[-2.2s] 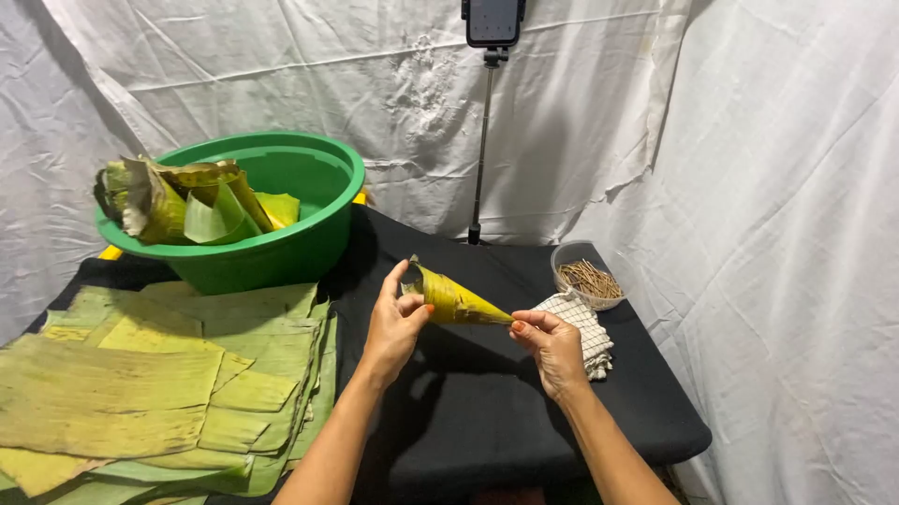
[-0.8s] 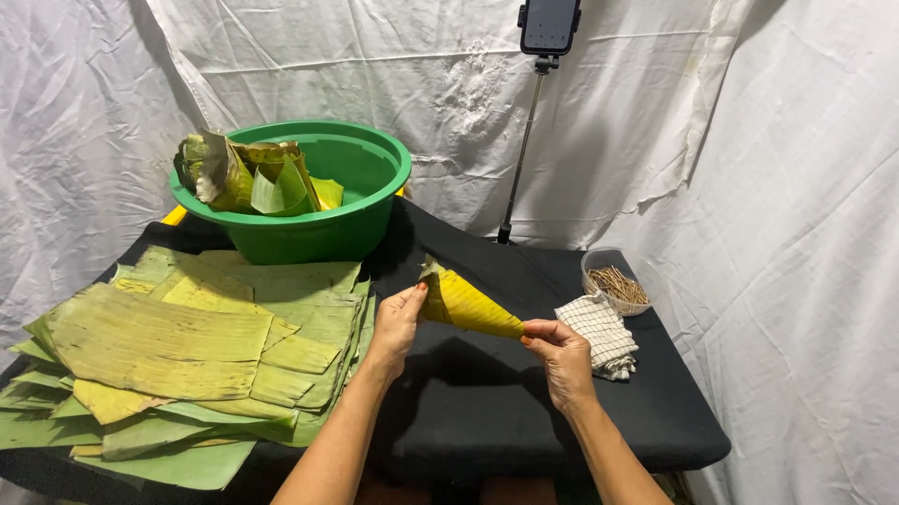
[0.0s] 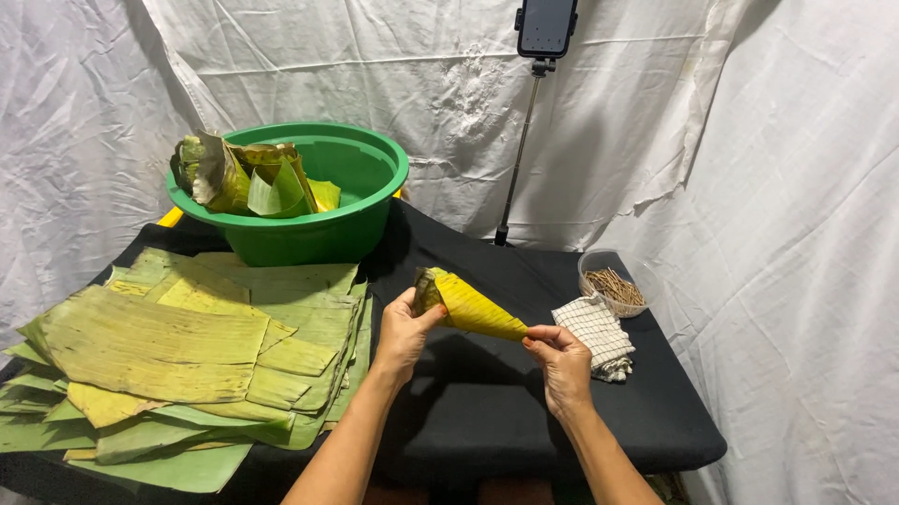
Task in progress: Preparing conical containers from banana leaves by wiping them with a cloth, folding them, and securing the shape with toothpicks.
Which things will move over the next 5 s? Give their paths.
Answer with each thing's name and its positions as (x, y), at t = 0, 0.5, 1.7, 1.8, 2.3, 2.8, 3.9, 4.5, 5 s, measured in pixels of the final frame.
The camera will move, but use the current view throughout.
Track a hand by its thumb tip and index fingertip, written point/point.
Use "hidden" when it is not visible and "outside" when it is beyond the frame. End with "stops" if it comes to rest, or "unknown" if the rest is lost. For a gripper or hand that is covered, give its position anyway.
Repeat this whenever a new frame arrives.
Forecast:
yellow banana leaf cone: (469, 307) (467, 308) (464, 334) (457, 330) (459, 305) (495, 290) (505, 344) (499, 345) (504, 351)
left hand: (450, 309)/(441, 291) (418, 271)/(430, 289) (411, 323)/(428, 319) (412, 322)/(423, 318) (415, 315)/(442, 276) (495, 337)/(497, 284) (466, 371)/(469, 307) (458, 355)/(471, 342) (461, 388)/(470, 355)
right hand: (520, 341)/(528, 330) (520, 343)/(527, 333) (524, 362)/(525, 333) (519, 367)/(519, 345) (474, 373)/(483, 367) (471, 372)/(478, 362) (534, 343)/(535, 332) (546, 338)/(541, 319) (556, 332)/(551, 311)

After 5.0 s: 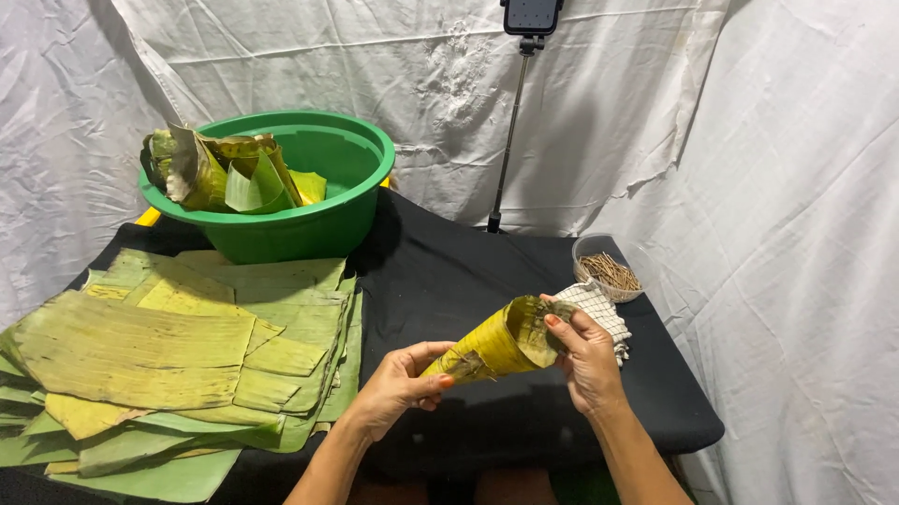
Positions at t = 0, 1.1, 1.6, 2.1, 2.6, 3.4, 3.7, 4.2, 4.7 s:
yellow banana leaf cone: (496, 344) (455, 335) (399, 309) (346, 235) (374, 168) (309, 134) (297, 113) (304, 157) (310, 183)
left hand: (453, 384)/(462, 349) (381, 356)/(384, 342) (303, 337)/(310, 329) (245, 250)/(254, 251) (283, 206)/(283, 184) (265, 126)/(276, 127) (257, 109)/(263, 111) (279, 162)/(277, 146) (265, 168)/(274, 157)
right hand: (549, 322)/(544, 300) (515, 326)/(505, 299) (463, 296)/(451, 275) (408, 225)/(397, 211) (437, 156)/(424, 144) (363, 77)/(351, 68) (350, 64)/(337, 55) (338, 119)/(326, 111) (311, 158)/(309, 153)

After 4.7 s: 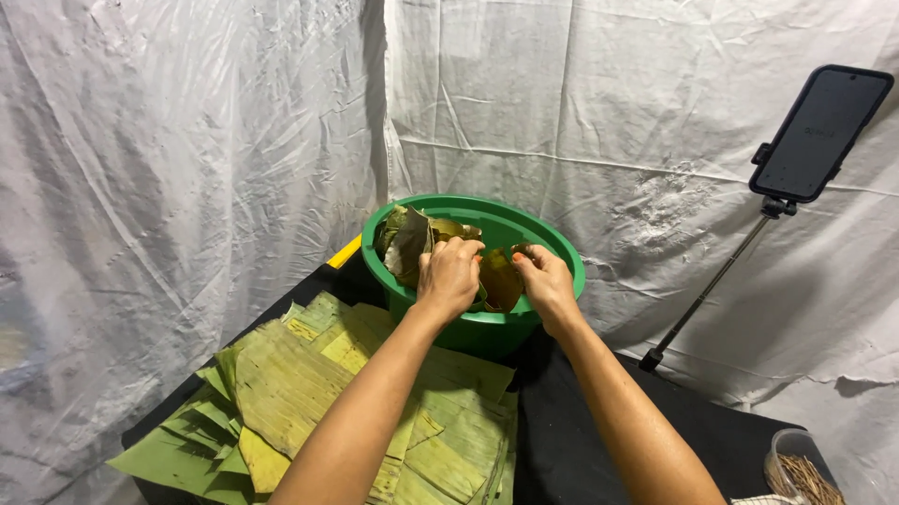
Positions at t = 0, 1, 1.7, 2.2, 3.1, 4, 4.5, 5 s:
rectangular yellow-green banana leaf piece: (298, 393) (298, 393) (318, 423) (321, 432) (447, 459) outside outside outside
white checkered cloth: (766, 501) (766, 501) (766, 501) (766, 501) (766, 501) (766, 501) outside (738, 491)
left hand: (473, 260)/(482, 249) (408, 306)/(418, 284) (260, 389)/(258, 365) (261, 395)/(236, 340) (346, 395)/(363, 373) outside/(554, 489) outside/(557, 487) outside/(567, 484)
right hand: (515, 258)/(513, 251) (520, 286)/(542, 244) (390, 451)/(403, 404) (389, 459)/(399, 402) (537, 440)/(553, 404) outside outside outside

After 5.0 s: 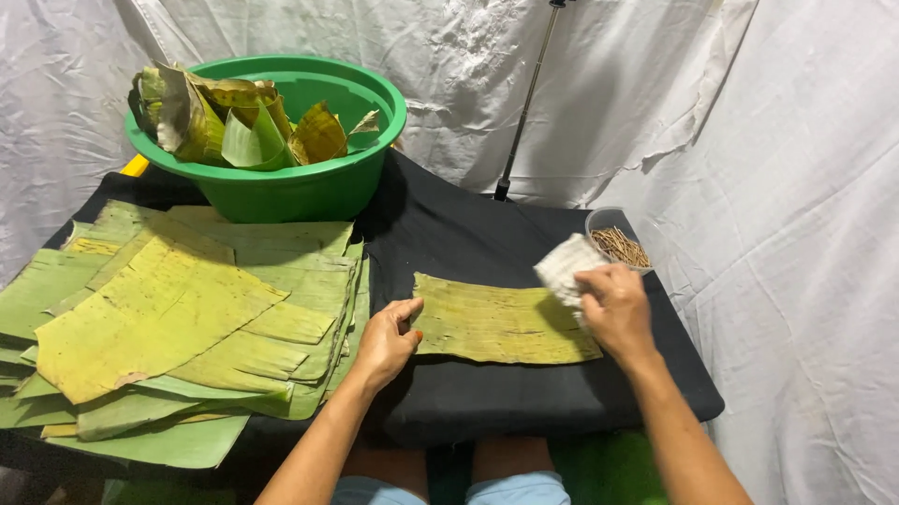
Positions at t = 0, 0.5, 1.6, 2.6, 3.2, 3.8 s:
white checkered cloth: (576, 275) (474, 296) (506, 328) (500, 287) (445, 327) (559, 325)
right hand: (589, 298)/(574, 281) (476, 330)/(462, 307) (526, 354)/(501, 350) (513, 312)/(491, 299) (468, 351)/(438, 345) (584, 345)/(560, 342)

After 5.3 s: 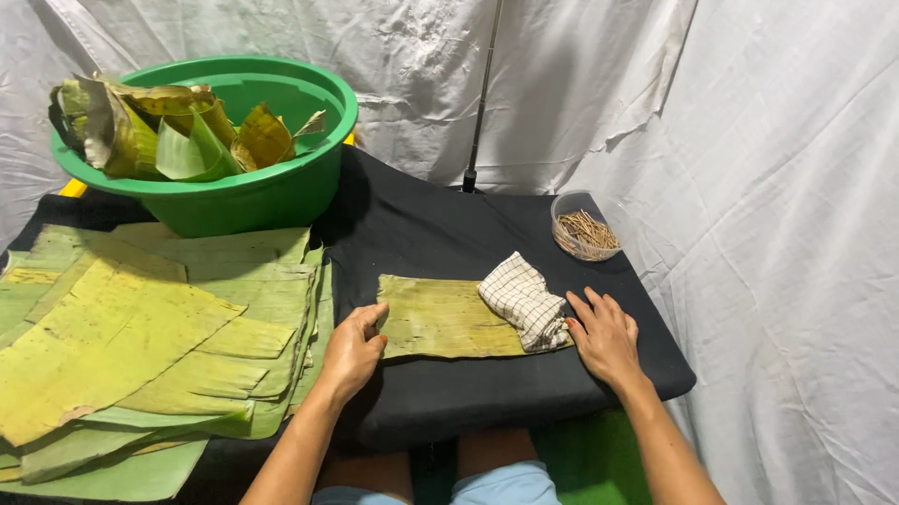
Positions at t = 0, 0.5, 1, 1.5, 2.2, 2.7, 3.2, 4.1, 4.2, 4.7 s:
white checkered cloth: (525, 302) (525, 302) (521, 302) (522, 306) (496, 312) (507, 316) (466, 318) (454, 313) (429, 313) (485, 312)
left hand: (384, 342)/(387, 306) (477, 314)/(484, 285) (520, 320)/(533, 317) (502, 322)/(513, 325) (479, 319)/(502, 313) (493, 320)/(507, 320) (450, 328)/(466, 321) (439, 325)/(444, 329) (413, 327)/(420, 327) (476, 322)/(480, 328)

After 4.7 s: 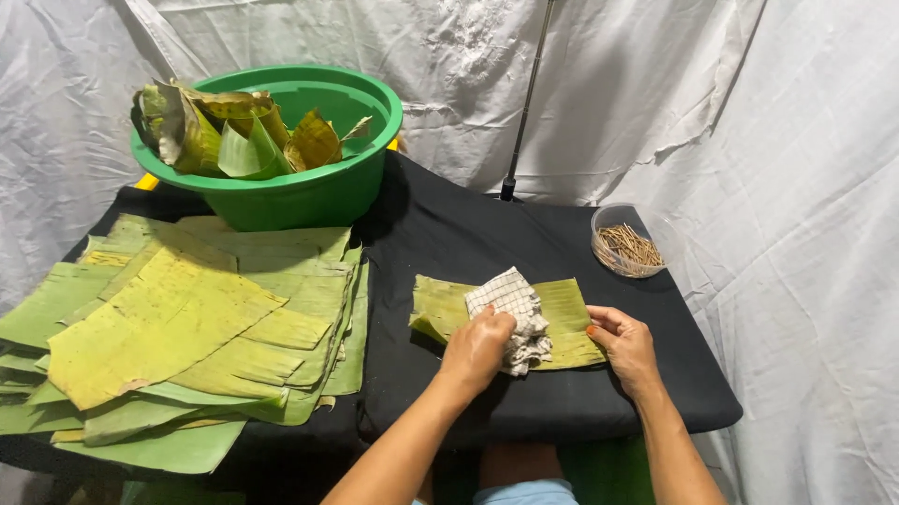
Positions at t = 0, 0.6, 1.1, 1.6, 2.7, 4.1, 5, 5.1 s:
rectangular yellow-green banana leaf piece: (506, 324) (507, 322) (508, 323) (507, 322) (502, 320) (494, 319) (482, 338) (480, 338)
white checkered cloth: (511, 318) (439, 304) (457, 315) (457, 315) (621, 312) (629, 313) stops
left hand: (502, 328)/(506, 334) (425, 320)/(432, 324) (427, 341)/(420, 294) (416, 336)/(415, 300) (398, 334)/(419, 319) (409, 326)/(412, 305) (413, 330)/(398, 280) (402, 334)/(394, 278)
right hand: (587, 332)/(582, 310) (587, 333)/(583, 309) (530, 322)/(524, 308) (480, 342)/(497, 291) (620, 344)/(628, 326) (570, 320)/(569, 301) (559, 319)/(562, 317) (554, 323)/(559, 317)

